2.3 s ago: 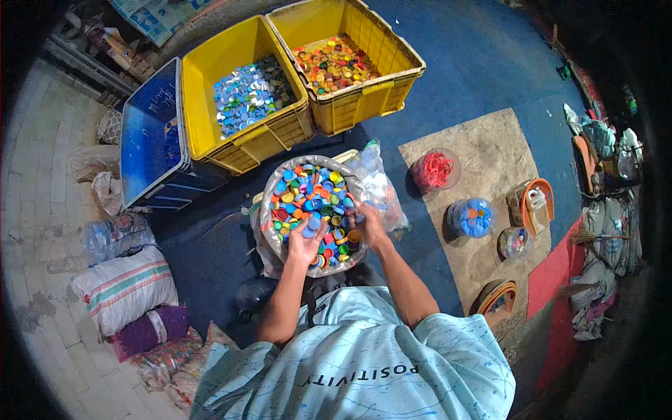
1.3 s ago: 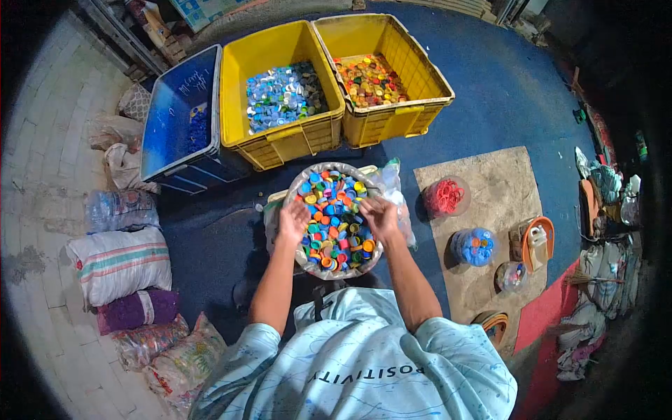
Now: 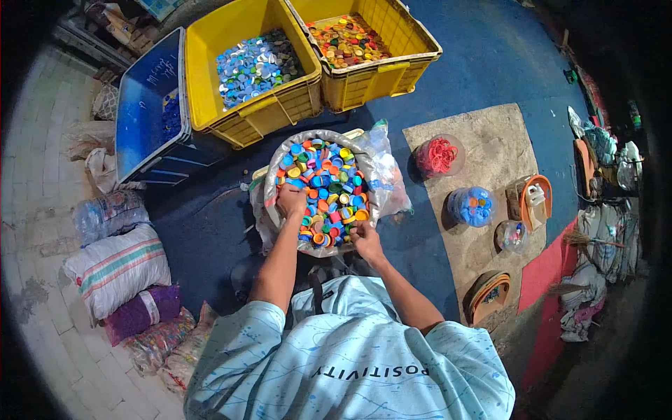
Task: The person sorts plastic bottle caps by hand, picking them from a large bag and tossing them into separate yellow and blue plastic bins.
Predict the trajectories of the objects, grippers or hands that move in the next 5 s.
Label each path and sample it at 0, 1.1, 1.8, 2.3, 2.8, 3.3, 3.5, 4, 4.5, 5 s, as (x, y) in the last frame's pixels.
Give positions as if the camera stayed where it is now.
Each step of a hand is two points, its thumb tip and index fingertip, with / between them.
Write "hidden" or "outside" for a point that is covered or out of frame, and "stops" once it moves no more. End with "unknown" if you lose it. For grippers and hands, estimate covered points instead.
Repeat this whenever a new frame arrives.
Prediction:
handful of orange and red caps: hidden (285, 230) (285, 190) (290, 192) (304, 219) (307, 228) (305, 230) (300, 237) (301, 229) (334, 217)
handful of orange and yellow caps: hidden hidden (350, 225) (363, 226) (362, 219) (363, 211) (362, 191) (343, 160) (347, 164) (369, 221)
left hand: (303, 189)/(298, 193) (278, 220)/(285, 224) (285, 189)/(277, 184) (288, 193)/(284, 188) (303, 221)/(305, 211) (303, 217)/(308, 217) (303, 219)/(305, 217) (294, 227)/(303, 223) (293, 221)/(304, 216) (328, 200)/(335, 203)
right hand: (354, 233)/(355, 225) (325, 213)/(322, 208) (349, 222)/(349, 212) (366, 225)/(362, 218) (364, 206)/(367, 214) (363, 197)/(365, 205) (360, 187)/(363, 192) (340, 158)/(354, 152) (348, 167)/(346, 165) (378, 212)/(370, 204)

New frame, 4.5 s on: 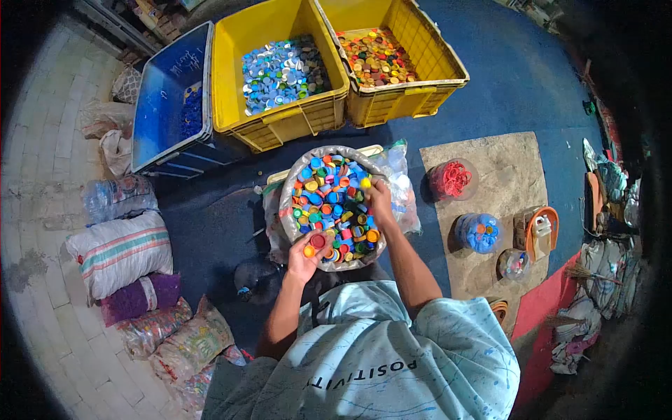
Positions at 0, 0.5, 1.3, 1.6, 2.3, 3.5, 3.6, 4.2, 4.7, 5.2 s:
handful of orange and red caps: (314, 245) (347, 237) hidden hidden hidden hidden hidden hidden hidden hidden
handful of orange and yellow caps: (365, 186) (380, 243) hidden hidden hidden hidden hidden hidden hidden hidden
handful of yellow caps: hidden hidden hidden hidden hidden hidden hidden (308, 228) (288, 260) (291, 260)
left hand: (307, 236)/(318, 232) (343, 220)/(349, 222) (318, 197)/(330, 199) (307, 217)/(310, 215) (322, 251)/(320, 245) (355, 211)/(327, 212) (353, 211)/(330, 214) (301, 218)/(310, 218) (279, 256)/(292, 252) (285, 251)/(292, 251)
right hand: (366, 189)/(364, 186) (390, 236)/(382, 227) (412, 241)/(412, 236) (396, 241)/(397, 234) (359, 234)/(362, 213) (384, 253)/(381, 249) (385, 252)/(383, 246) (363, 239)/(366, 244) (314, 210)/(323, 210) (311, 208)/(321, 211)

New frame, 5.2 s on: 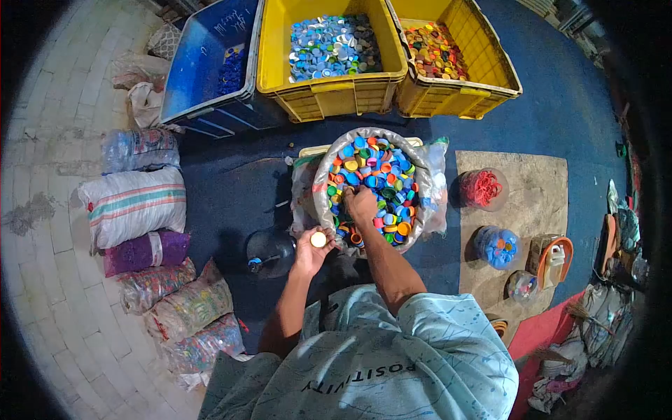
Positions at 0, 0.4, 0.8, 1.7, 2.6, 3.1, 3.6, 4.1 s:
handful of yellow caps: (318, 239) (326, 213) (336, 213) (357, 213) hidden hidden hidden hidden
handful of brown and orange caps: hidden (367, 197) (407, 239) (406, 232) hidden hidden hidden hidden
left hand: (314, 229)/(321, 229) (329, 197)/(332, 198) (354, 166)/(343, 170) (364, 203)/(360, 202) (398, 66)/(400, 90) (344, 207)/(342, 202) (347, 229)/(343, 218) (355, 217)/(355, 200)
right hand: (347, 188)/(357, 193) (370, 194)/(369, 200) (414, 230)/(408, 232) (407, 225)/(404, 223) (503, 138)/(506, 144) (395, 237)/(399, 234) (390, 231)/(389, 215) (389, 231)/(393, 222)

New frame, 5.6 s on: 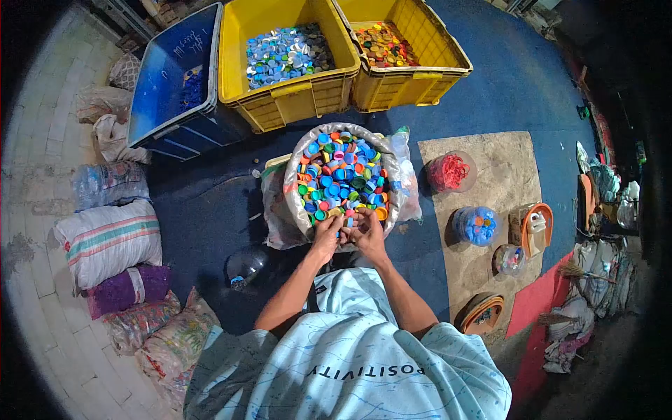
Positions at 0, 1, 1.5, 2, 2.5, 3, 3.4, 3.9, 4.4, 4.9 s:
handful of blue caps: (339, 235) (300, 240) (308, 229) (316, 218) (324, 207) (318, 218) (305, 171) hidden hidden hidden
handful of blue caps: hidden hidden (365, 225) (366, 232) (345, 213) (345, 214) (343, 168) hidden hidden hidden
left hand: (343, 216)/(348, 218) (302, 223)/(305, 224) (327, 194)/(320, 186) (326, 194)/(324, 188) (324, 211)/(327, 207) (315, 213)/(321, 207) (286, 159)/(301, 158) (288, 168)/(296, 179) (327, 190)/(320, 173) (332, 187)/(325, 171)
right hand: (347, 229)/(358, 210) (335, 209)/(334, 198) (370, 226)/(364, 217) (367, 224)/(365, 223) (329, 211)/(330, 203) (346, 205)/(337, 198) (356, 167)/(343, 161) (380, 176)/(373, 175) (369, 217)/(369, 212) (370, 218)/(371, 213)

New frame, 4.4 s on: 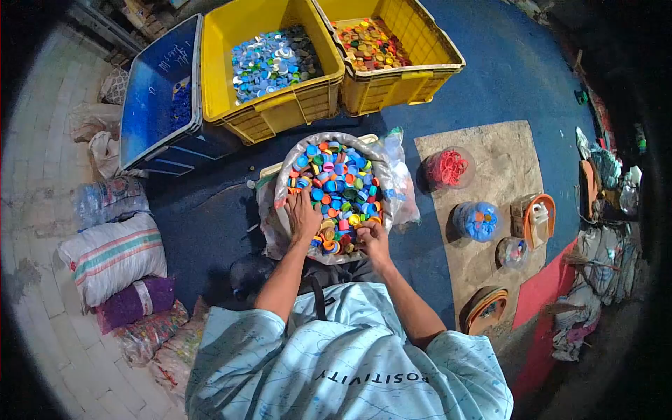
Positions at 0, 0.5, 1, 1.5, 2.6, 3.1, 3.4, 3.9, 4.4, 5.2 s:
handful of blue caps: hidden hidden (305, 225) (304, 231) (302, 159) (300, 162) (298, 181) (301, 208) (316, 228) hidden
handful of blue caps: hidden hidden hidden hidden (361, 229) (355, 215) (354, 179) (350, 183) (355, 233) hidden
left hand: (317, 204)/(309, 188) (322, 200)/(314, 186) (313, 223)/(310, 222) (306, 216)/(310, 214) (300, 165)/(299, 150) (300, 163)/(299, 151) (300, 176)/(303, 171) (300, 204)/(303, 195) (304, 219)/(318, 215) (297, 194)/(298, 190)
right hand: (361, 230)/(361, 224) (363, 230)/(364, 225) (337, 199)/(334, 173) (338, 194)/(333, 176) (366, 215)/(363, 219) (357, 202)/(358, 206) (344, 176)/(353, 174) (351, 171)/(346, 168) (357, 223)/(350, 221) (390, 196)/(391, 189)

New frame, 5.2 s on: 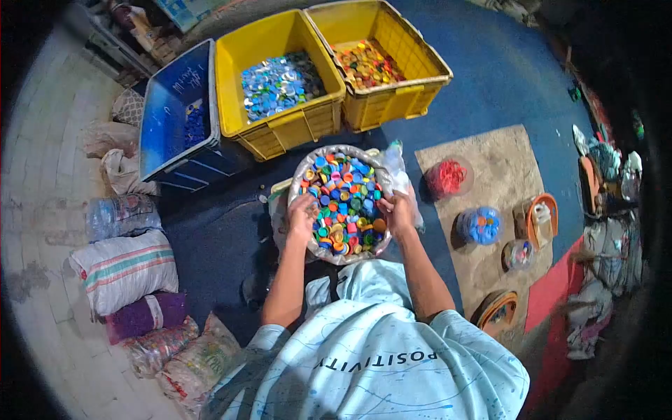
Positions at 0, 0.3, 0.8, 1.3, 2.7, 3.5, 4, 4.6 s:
handful of green caps: hidden hidden hidden hidden (302, 220) (305, 213) (301, 260) (326, 230)
handful of green caps: hidden hidden hidden hidden (353, 234) (355, 195) (329, 177) (363, 219)
left hand: (308, 198)/(310, 195) (343, 218)/(338, 207) (357, 211)/(361, 193) (346, 213)/(337, 202) (309, 222)/(302, 214) (314, 212)/(311, 209) (297, 241)/(300, 242) (311, 216)/(325, 215)
right hand: (390, 196)/(391, 190) (389, 222)/(388, 220) (398, 245)/(399, 239) (391, 241)/(392, 235) (354, 224)/(350, 225) (344, 193)/(348, 195) (329, 173)/(330, 173) (366, 209)/(358, 209)

